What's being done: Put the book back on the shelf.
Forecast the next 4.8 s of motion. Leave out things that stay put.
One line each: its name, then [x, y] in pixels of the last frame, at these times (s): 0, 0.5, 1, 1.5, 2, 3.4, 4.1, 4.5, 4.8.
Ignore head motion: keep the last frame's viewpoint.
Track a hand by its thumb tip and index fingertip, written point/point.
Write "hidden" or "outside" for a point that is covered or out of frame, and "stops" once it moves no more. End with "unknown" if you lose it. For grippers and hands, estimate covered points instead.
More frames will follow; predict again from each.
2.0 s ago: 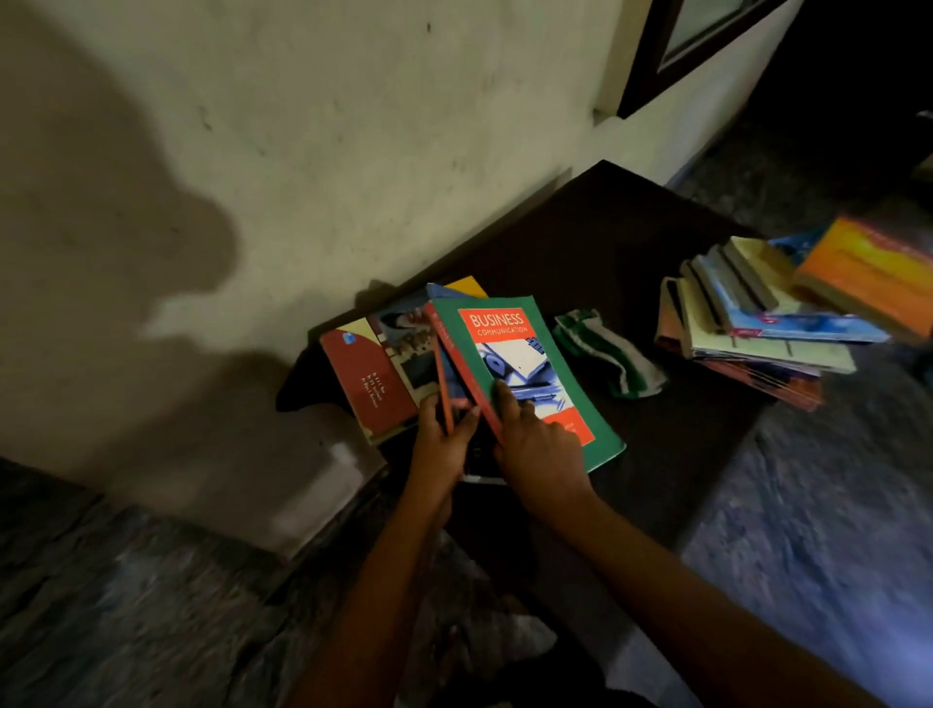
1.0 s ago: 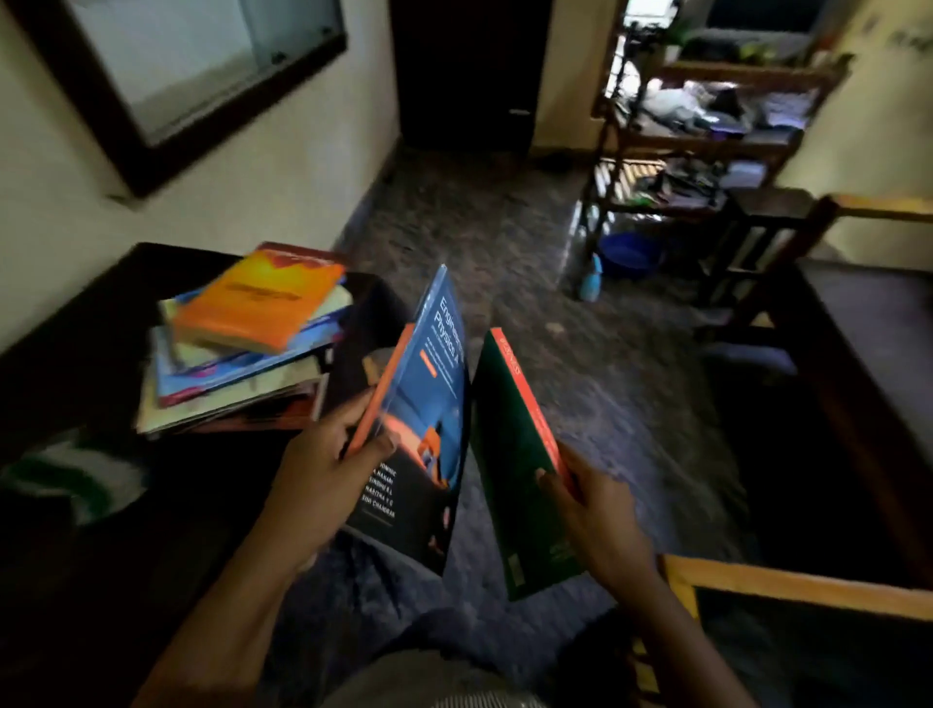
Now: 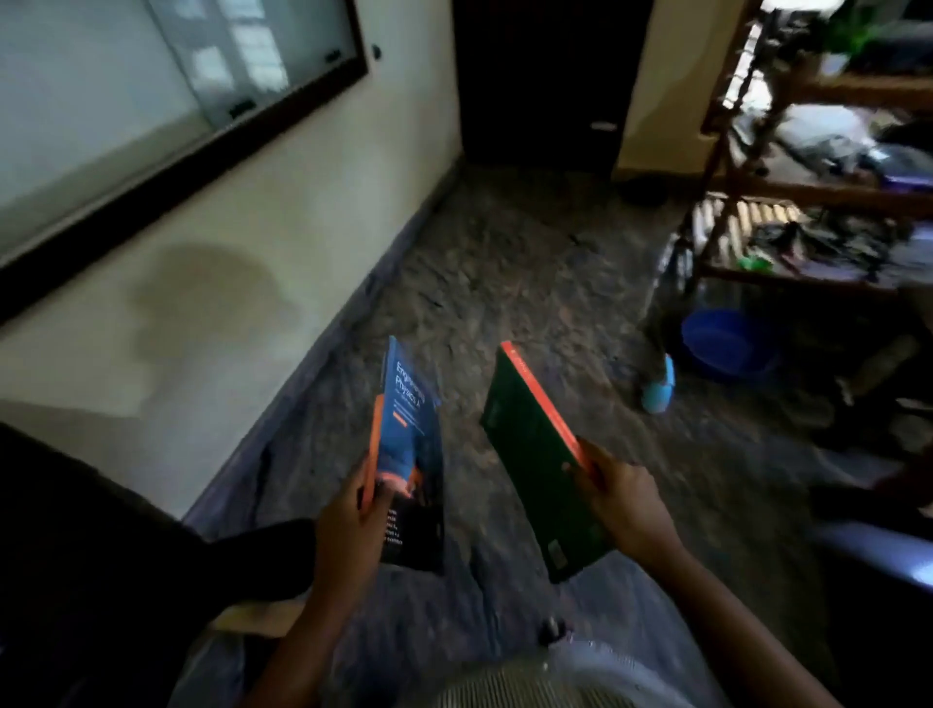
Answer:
green Business Communication book: [545, 460] [329, 145] outside outside outside outside hidden hidden hidden
dark blue Engineering Physics book: [408, 455] [224, 127] outside outside outside outside hidden hidden hidden
left hand: [405, 461]/[383, 443] [216, 184]/[180, 166] outside outside outside outside [336, 373]/[314, 360] [590, 510]/[589, 529] outside
right hand: [563, 448]/[558, 424] [356, 148]/[342, 131] outside outside outside outside [268, 349]/[261, 369] [487, 501]/[493, 517] unknown

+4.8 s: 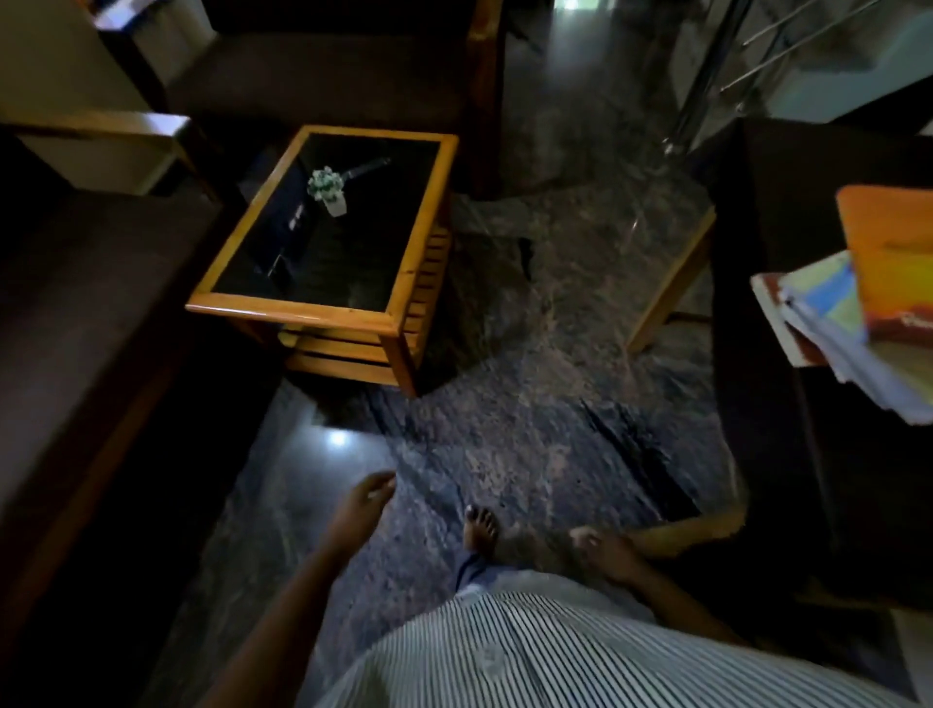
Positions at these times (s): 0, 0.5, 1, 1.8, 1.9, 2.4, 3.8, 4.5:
light green legal drafting book: hidden hidden hidden hidden hidden hidden outside [927, 157]
left hand: [394, 470]/[398, 464] [422, 291]/[426, 296] [609, 124]/[613, 134] [911, 72]/[921, 81] outside outside outside [929, 142]/outside

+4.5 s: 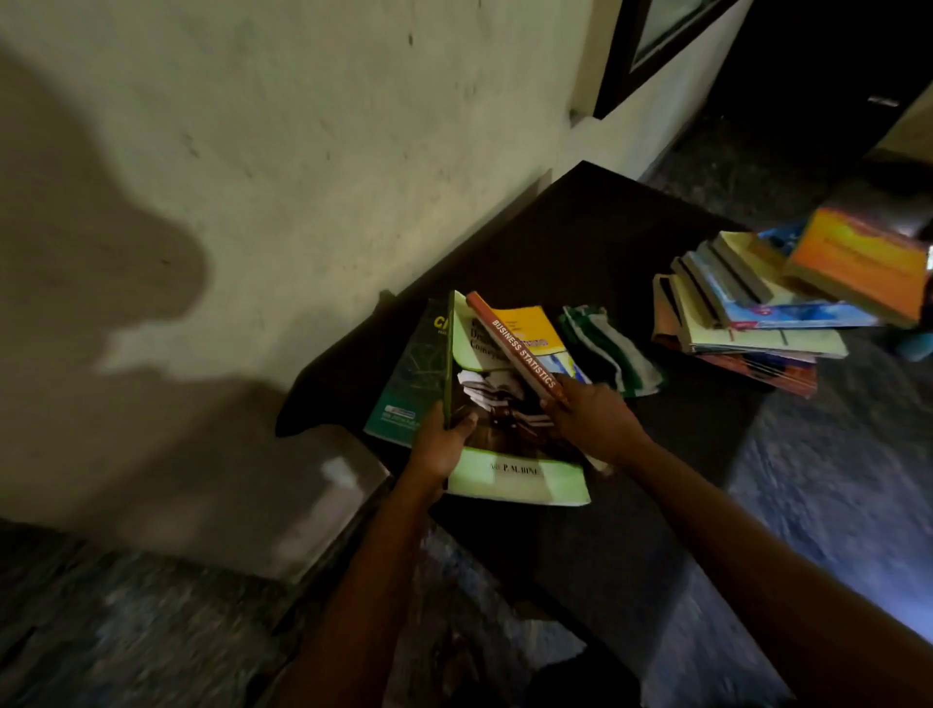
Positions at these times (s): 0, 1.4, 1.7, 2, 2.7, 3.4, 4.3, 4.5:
yellow and red Business Statistics book: [534, 359] outside outside outside outside outside outside outside
light green legal drafting book: [499, 409] outside outside outside outside outside outside outside
left hand: [473, 423]/[463, 412] outside outside outside outside outside outside outside
right hand: [544, 397]/[546, 377] outside outside outside outside outside outside outside

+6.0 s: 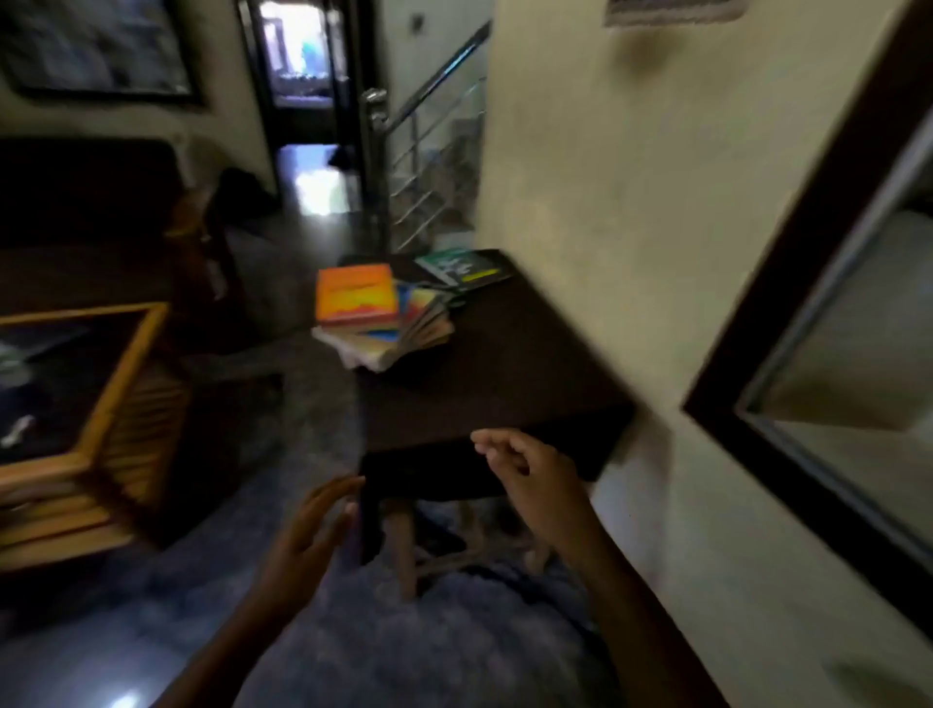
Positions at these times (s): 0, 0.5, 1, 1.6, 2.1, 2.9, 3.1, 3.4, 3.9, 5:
dark green Chemistry lab manual: [462, 269] [462, 269] [462, 269] [462, 269] [462, 269] [455, 270] [452, 268] [456, 275] [447, 258] [345, 255]
orange Alchemist paperback: [357, 293] [357, 293] [357, 293] [357, 293] [357, 293] [357, 293] [357, 293] [357, 293] [357, 293] [320, 234]
left hand: [366, 510]/[377, 478] outside [70, 448]/[83, 445] [197, 308]/[205, 314] [374, 234]/[385, 235] [450, 247]/[463, 248] [445, 246]/[465, 258] [445, 249]/[459, 254] [436, 237]/[451, 245] [338, 228]/[345, 227]
right hand: [486, 454]/[467, 444] [116, 610]/[113, 613] unknown

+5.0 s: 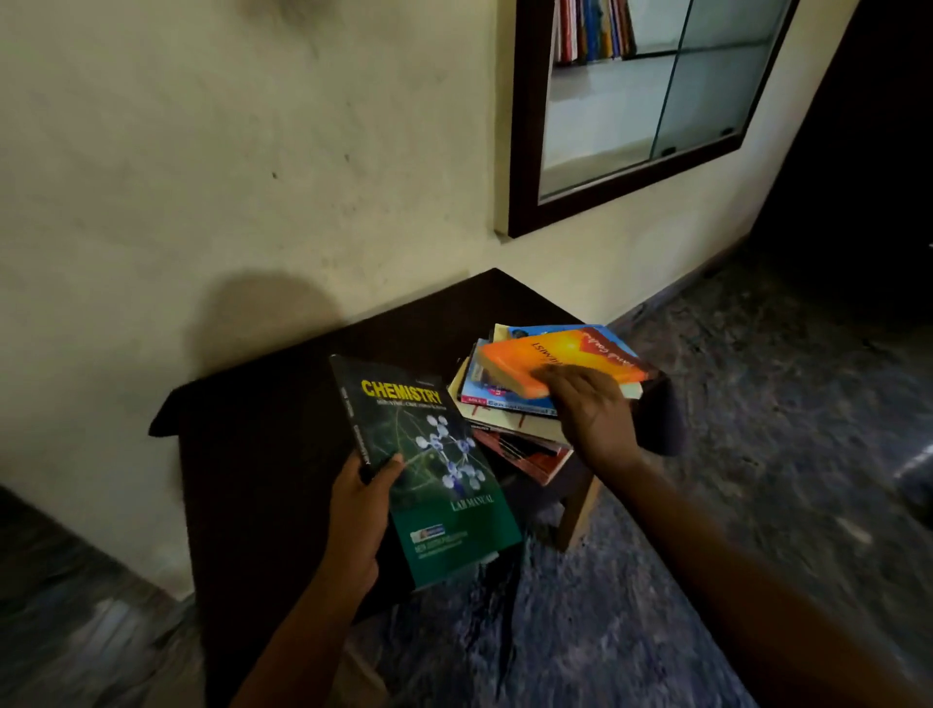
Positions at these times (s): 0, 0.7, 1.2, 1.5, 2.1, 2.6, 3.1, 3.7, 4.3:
dark green Chemistry lab manual: [427, 467] [281, 595] [314, 440] [313, 461] stops
orange Alchemist paperback: [561, 359] [405, 505] [397, 533] stops
blue Robin Sharma paperback: [561, 333] [561, 333] [561, 333] [561, 333] [576, 358] [438, 489] [434, 498] stops
yellow Law of Criminal Procedure book: [544, 368] [544, 368] [544, 368] [544, 368] [544, 368] [544, 368] [544, 368] [564, 362] [464, 474]
left hand: [400, 459]/[397, 441] [233, 604]/[234, 579] [274, 466]/[285, 469] [320, 482]/[326, 484] [489, 379]/[494, 383] [371, 540]/[361, 524] [484, 407]/[470, 365] [489, 395]/[478, 366] [407, 433]/[423, 434]
right hand: [550, 397]/[541, 373] [369, 577]/[358, 539] [485, 463]/[475, 433] [520, 469]/[506, 440] [563, 396]/[561, 357] [418, 570]/[415, 546] [527, 402]/[542, 348] [550, 385]/[550, 358] [465, 463]/[460, 440]

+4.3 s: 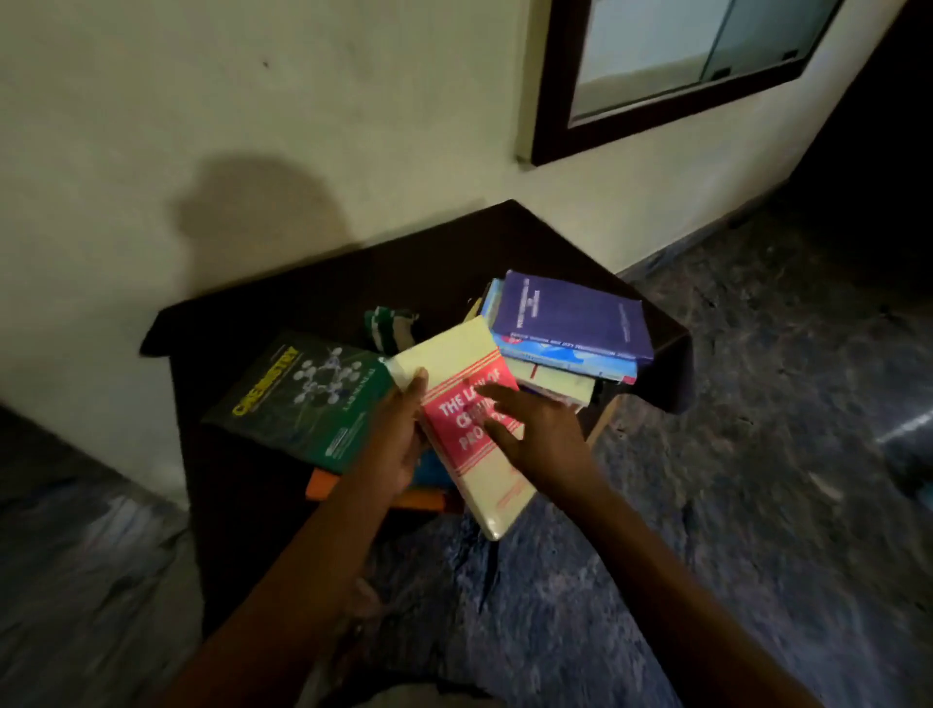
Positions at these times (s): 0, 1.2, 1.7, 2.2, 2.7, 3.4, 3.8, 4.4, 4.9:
dark green Chemistry lab manual: [309, 399] [232, 405] [277, 420] [308, 449] [330, 442] stops
blue Robin Sharma paperback: [427, 470] [427, 470] [427, 470] [427, 470] [427, 470] [427, 470] [427, 470] outside [470, 664]
yellow Law of Criminal Procedure book: [469, 423] outside [68, 595] [10, 675] [167, 474] hidden hidden hidden [234, 482]
left hand: [413, 378]/[429, 379] [42, 523]/[72, 514] [136, 507]/[155, 495] [69, 567]/[99, 558] [194, 475]/[212, 467] [456, 701]/[453, 696] [466, 678]/[469, 676] [444, 695]/[447, 694] [295, 627]/[306, 609]
right hand: [475, 416]/[469, 391] [247, 435]/[257, 389] [275, 471]/[265, 428] [274, 519]/[267, 483] [354, 582]/[352, 566] outside [518, 676]/outside outside outside/[460, 696]

